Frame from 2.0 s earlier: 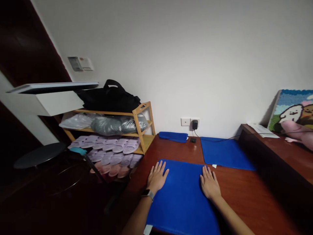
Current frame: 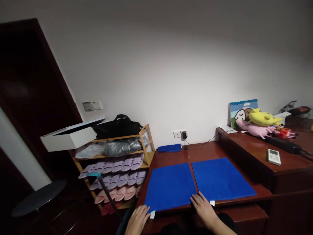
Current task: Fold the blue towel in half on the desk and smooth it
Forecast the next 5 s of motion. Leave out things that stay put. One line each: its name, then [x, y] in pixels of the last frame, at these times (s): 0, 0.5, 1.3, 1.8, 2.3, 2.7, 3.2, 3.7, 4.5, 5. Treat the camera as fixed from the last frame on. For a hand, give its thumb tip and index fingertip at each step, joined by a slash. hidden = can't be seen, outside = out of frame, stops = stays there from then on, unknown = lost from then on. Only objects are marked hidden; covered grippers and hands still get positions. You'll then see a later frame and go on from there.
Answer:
blue towel: [170, 186] [165, 198] [215, 169] [221, 170] [221, 175] [221, 158] [228, 174] [221, 148] [221, 176] [220, 177]
left hand: [148, 213]/[150, 208] [126, 217]/[135, 210] [186, 158]/[185, 159] [202, 184]/[205, 186] [204, 196]/[208, 197] [197, 157]/[198, 156] [195, 143]/[196, 143] [199, 152]/[200, 152] [206, 200]/[210, 199] [162, 181]/[162, 178]
right hand: [195, 207]/[189, 199] [200, 194]/[193, 190] [241, 147]/[236, 147] [251, 177]/[247, 176] [253, 188]/[249, 186] [249, 151]/[244, 150] [247, 139]/[243, 138] [248, 147]/[243, 145] [254, 192]/[251, 190] [213, 182]/[213, 173]

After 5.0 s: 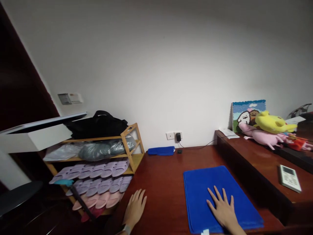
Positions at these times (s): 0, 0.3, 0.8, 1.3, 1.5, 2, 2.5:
blue towel: [218, 196] [211, 178] [209, 160] stops
blue towel: [161, 151] [161, 151] [161, 151] [161, 151] [161, 152] [161, 179] [166, 201]
left hand: [146, 197]/[146, 191] [141, 198]/[142, 189] [141, 199]/[143, 190] [140, 200]/[143, 191] [139, 201]/[142, 191] [137, 196]/[140, 190] outside/[185, 223]
right hand: [208, 201]/[208, 189] [204, 182]/[206, 173] [204, 162]/[206, 157] [172, 159]/[171, 154] [167, 160]/[170, 155] [167, 208]/[168, 196] [193, 234]/outside

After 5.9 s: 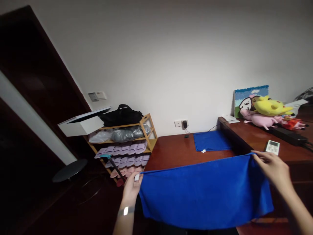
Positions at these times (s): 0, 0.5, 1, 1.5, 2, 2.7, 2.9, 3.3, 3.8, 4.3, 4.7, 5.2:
blue towel: [203, 193] [193, 149] [192, 166] [191, 169] [194, 172] [194, 172] [193, 173] [189, 172] [191, 173] [192, 174] [192, 171] [193, 173]
left hand: [140, 169]/[138, 172] [139, 154]/[135, 154] [152, 182]/[151, 179] [150, 184]/[148, 182] [160, 158]/[161, 155] [162, 160]/[161, 155] stops
right hand: [254, 154]/[252, 152] [253, 147]/[251, 144] [240, 182]/[238, 181] [245, 182]/[242, 181] [221, 156]/[221, 153] [222, 159]/[223, 155] [224, 160]/[225, 156] [184, 157]/[184, 152] [212, 157]/[213, 152] [221, 156]/[222, 151] [179, 160]/[179, 155] [225, 158]/[225, 153]

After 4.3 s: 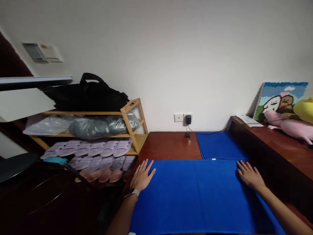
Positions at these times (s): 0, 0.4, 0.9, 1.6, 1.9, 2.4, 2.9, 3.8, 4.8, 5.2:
right hand: [238, 170]/[237, 162] [182, 176]/[180, 165] [242, 173]/[239, 165] [170, 173]/[172, 163] [202, 172]/[202, 163] [238, 171]/[236, 162] [181, 172]/[183, 163] [173, 181]/[175, 169] [234, 186]/[234, 174] [187, 200]/[188, 183]

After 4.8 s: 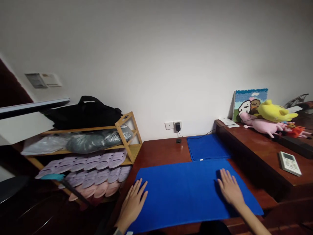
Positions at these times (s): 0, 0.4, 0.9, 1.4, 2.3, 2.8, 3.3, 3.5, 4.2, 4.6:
blue towel: [188, 193] [187, 191] [189, 189] [192, 188] [191, 191] [188, 190] [156, 204] [155, 201] [153, 204] [137, 215]
left hand: [145, 191]/[146, 180] [143, 200]/[143, 187] [143, 200]/[143, 187] [140, 200]/[143, 188] [259, 208]/[254, 206] unknown
right hand: [217, 181]/[219, 171] [176, 198]/[178, 183] [234, 171]/[234, 165] [229, 162]/[225, 159] [229, 162]/[224, 160] [216, 157]/[214, 154] [144, 164]/[142, 166] [139, 173]/[136, 174] [141, 172]/[139, 173] [154, 158]/[155, 156]

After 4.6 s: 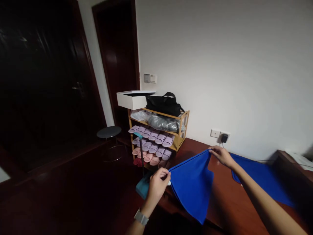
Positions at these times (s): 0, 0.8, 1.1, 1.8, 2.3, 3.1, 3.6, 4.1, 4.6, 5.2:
blue towel: [193, 183] outside outside [231, 199] [208, 184] [213, 187] [212, 189] [209, 188] [208, 188] [210, 189]
left hand: [169, 173]/[169, 175] [210, 178]/[207, 179] [245, 205]/[251, 213] [202, 194]/[206, 196] [181, 189]/[183, 189] [213, 202]/[217, 198] [199, 199]/[195, 186] [187, 196]/[185, 184] [224, 196]/[222, 185] [196, 178]/[192, 169]
right hand: [210, 151]/[208, 150] [312, 187]/[296, 181] outside [220, 158]/[216, 153] [228, 210]/[230, 200] [236, 222]/[235, 208] [237, 225]/[236, 210] [234, 205]/[234, 195] [229, 200]/[232, 192] [229, 201]/[233, 193]

